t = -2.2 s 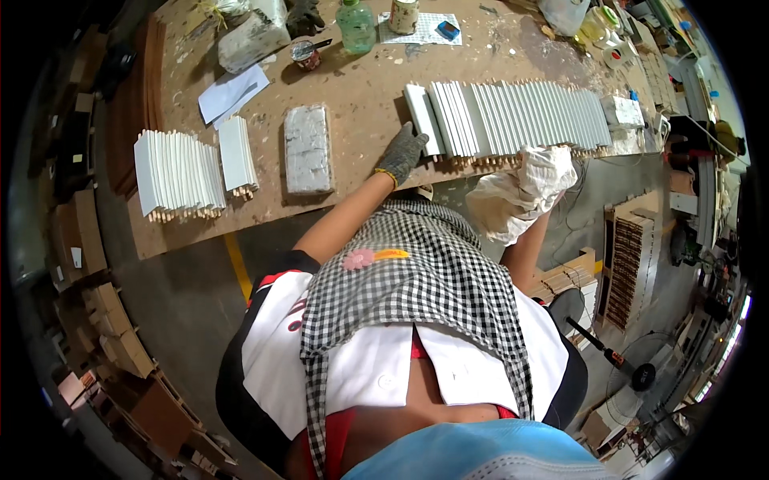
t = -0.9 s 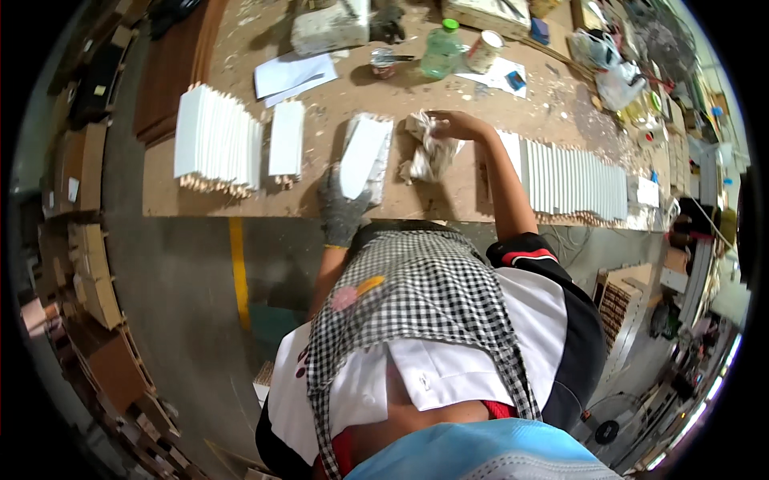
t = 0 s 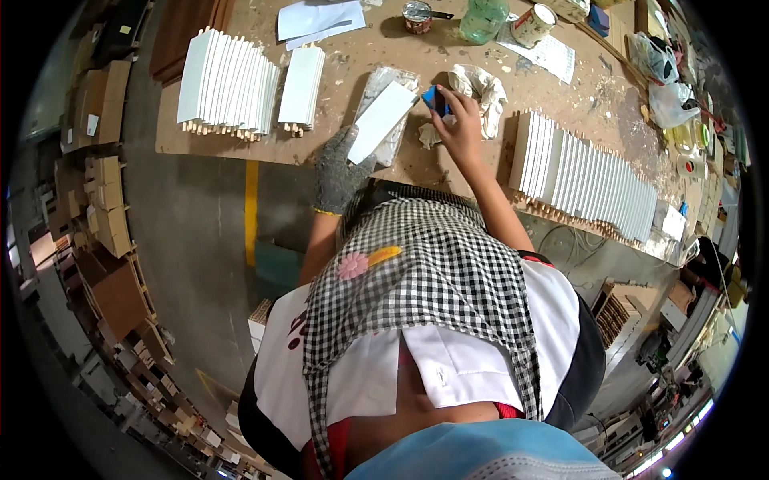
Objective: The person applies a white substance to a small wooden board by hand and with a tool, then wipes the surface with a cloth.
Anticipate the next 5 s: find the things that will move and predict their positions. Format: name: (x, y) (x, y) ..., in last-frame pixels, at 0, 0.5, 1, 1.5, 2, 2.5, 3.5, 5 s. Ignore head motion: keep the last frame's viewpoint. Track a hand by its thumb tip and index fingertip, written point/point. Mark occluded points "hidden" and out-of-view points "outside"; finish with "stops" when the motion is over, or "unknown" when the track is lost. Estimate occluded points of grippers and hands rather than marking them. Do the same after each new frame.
white cloth rag: (481, 96) (481, 96) (481, 96) (481, 96) (481, 96) (481, 96) (481, 96) (375, 134)
small blue scraper: (436, 100) (434, 97) (435, 97) (413, 98) (414, 99) (418, 108) (561, 63) (550, 60)
white doweled board bunch: (382, 121) (382, 120) (381, 121) (380, 122) (382, 121) (383, 124) (384, 122) (359, 147)
right hand: (435, 114)/(441, 88) (436, 108)/(438, 84) (435, 106)/(443, 85) (409, 106)/(424, 85) (406, 104)/(426, 88) (405, 113)/(429, 99) (553, 64)/(568, 60) (356, 122)/(361, 116)

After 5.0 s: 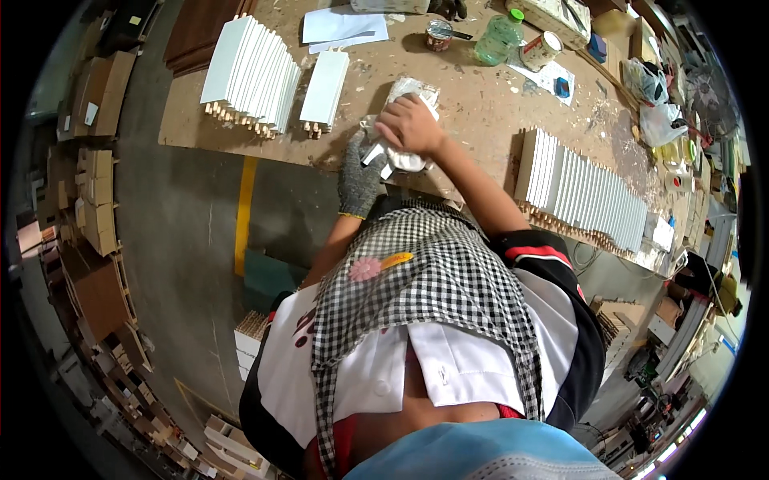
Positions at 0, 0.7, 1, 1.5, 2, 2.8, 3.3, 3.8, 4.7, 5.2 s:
white cloth rag: (405, 138) (465, 107) (419, 113) (478, 140) (478, 140) (478, 140) (478, 140) (478, 140) (402, 137) (460, 140)
small blue scraper: (561, 86) (561, 86) (561, 86) (561, 86) (567, 83) (445, 152) (448, 149) (570, 94) (560, 91) (560, 91)
white doweled board bunch: (377, 154) (396, 126) (388, 135) (402, 127) (412, 124) (407, 123) (410, 121) (417, 117) (384, 134) (314, 85)
left hand: (383, 156)/(362, 135) (387, 167)/(341, 129) (391, 163)/(354, 129) (383, 169)/(379, 141) (408, 178)/(417, 140) (418, 169)/(426, 128) (420, 167)/(429, 127) (408, 163)/(415, 135) (396, 160)/(367, 129) (318, 114)/(287, 81)
right hand: (379, 128)/(383, 123) (450, 90)/(463, 90) (409, 103)/(408, 84) (489, 107)/(492, 101) (564, 87)/(569, 84) (456, 164)/(451, 143) (460, 163)/(454, 142) (562, 94)/(571, 95) (394, 145)/(389, 129) (472, 123)/(461, 127)

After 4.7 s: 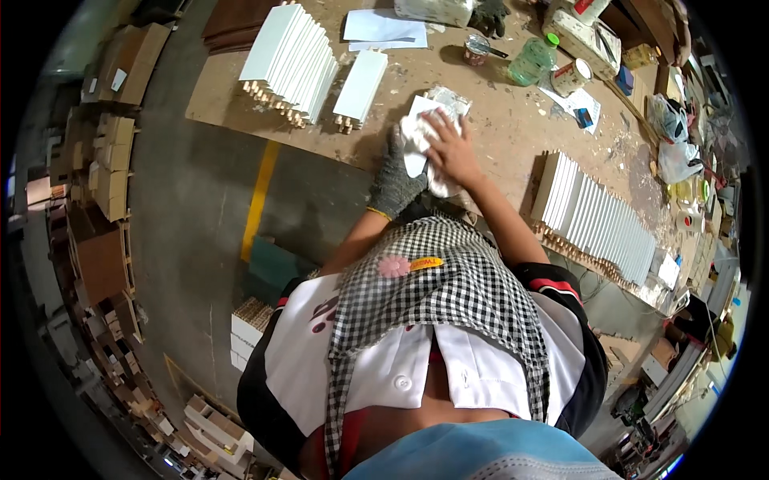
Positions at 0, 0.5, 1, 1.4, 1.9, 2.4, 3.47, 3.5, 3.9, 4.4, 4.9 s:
white cloth rag: (434, 144) (488, 155) (484, 218) (508, 244) (503, 238) (507, 188) (482, 141) (482, 139) (417, 139) (518, 140) (485, 146)
white doweled board bunch: (417, 138) (356, 81) (355, 70) (355, 78) stops
white doweled board bunch: (549, 187) (549, 187) (549, 187) (549, 187) (528, 178) (434, 133) (422, 132) (417, 132) (434, 124) stops
left hand: (424, 166)/(401, 131) (355, 110)/(331, 72) (357, 106)/(334, 65) (527, 193)/(520, 155) (512, 189)/(505, 160) (411, 151)/(402, 125) (411, 165)/(383, 130) (405, 163)/(377, 129) (395, 146)/(371, 116) (408, 170)/(418, 145) (423, 166)/(399, 125)
right hand: (424, 151)/(421, 135) (502, 140)/(490, 143) (494, 210)/(484, 216) (511, 238)/(533, 221) (512, 230)/(543, 209) (534, 165)/(522, 154) (502, 91)/(499, 96) (511, 89)/(506, 96) (386, 147)/(389, 134) (548, 101)/(545, 108) (491, 107)/(492, 106)

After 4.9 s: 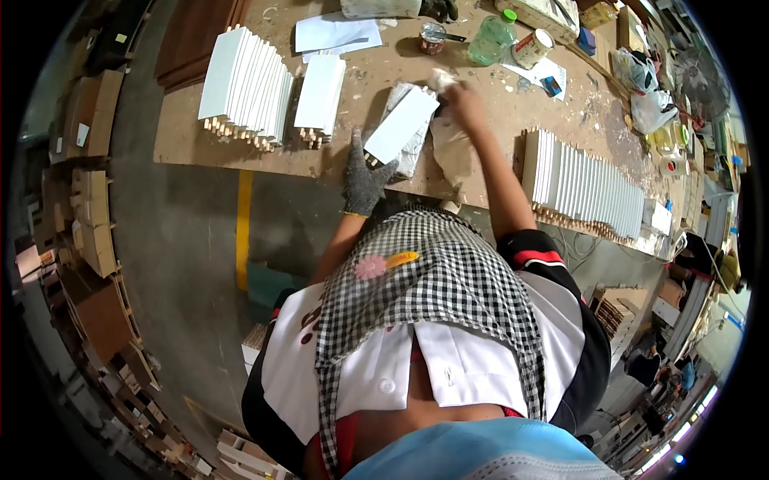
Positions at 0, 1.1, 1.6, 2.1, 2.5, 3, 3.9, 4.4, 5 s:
white cloth rag: (449, 130) (470, 129) stops
small blue scraper: (550, 85) (545, 84) (496, 84) (442, 89) (442, 91) (438, 90) (495, 89) (534, 77) (534, 77)
white doweled board bunch: (401, 125) (412, 116) (416, 108) (414, 108) stops
left hand: (396, 163)/(365, 130) (400, 160)/(382, 119) (400, 148)/(383, 114) (401, 150)/(386, 113) (402, 151)/(385, 115) (402, 150)/(386, 113) (399, 150)/(382, 114) (408, 148)/(385, 115) (408, 147)/(381, 114)
right hand: (447, 92)/(448, 91) (547, 96)/(548, 90) (498, 95)/(496, 88) (440, 110)/(447, 95) (443, 113)/(449, 95) (441, 111)/(445, 92) (493, 95)/(503, 86) (469, 97)/(463, 85) (442, 96)/(432, 80)

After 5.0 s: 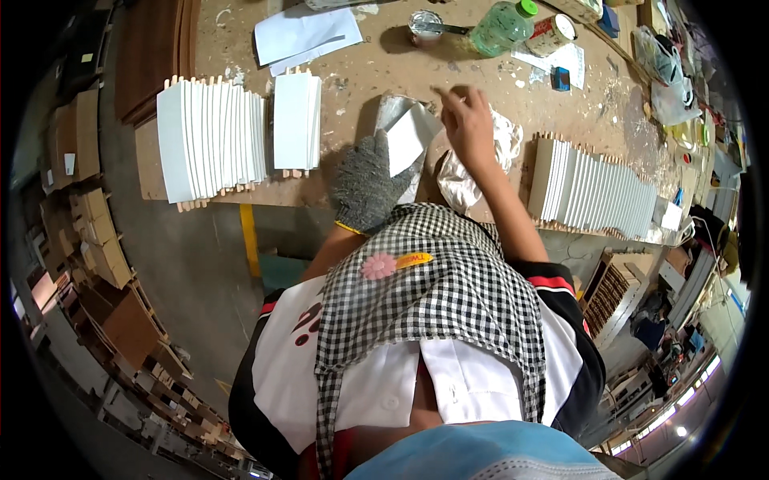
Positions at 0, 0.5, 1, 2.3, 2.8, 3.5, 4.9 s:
white doweled board bunch: (408, 139) (412, 144) (414, 142) (415, 145) (416, 145) (414, 139) (383, 147)
thin metal blade: (451, 29) (438, 22) (442, 101) (429, 124) (432, 123) (456, 107) (433, 149)
left hand: (410, 171)/(376, 133) (414, 172)/(381, 146) (422, 174)/(386, 133) (417, 185)/(389, 149) (417, 185)/(385, 146) (421, 174)/(383, 130) (428, 163)/(419, 122)
right hand: (448, 108)/(437, 90) (425, 31)/(437, 8) (447, 119)/(440, 104) (441, 134)/(433, 120) (443, 135)/(436, 120) (463, 113)/(455, 106) (441, 158)/(437, 140)

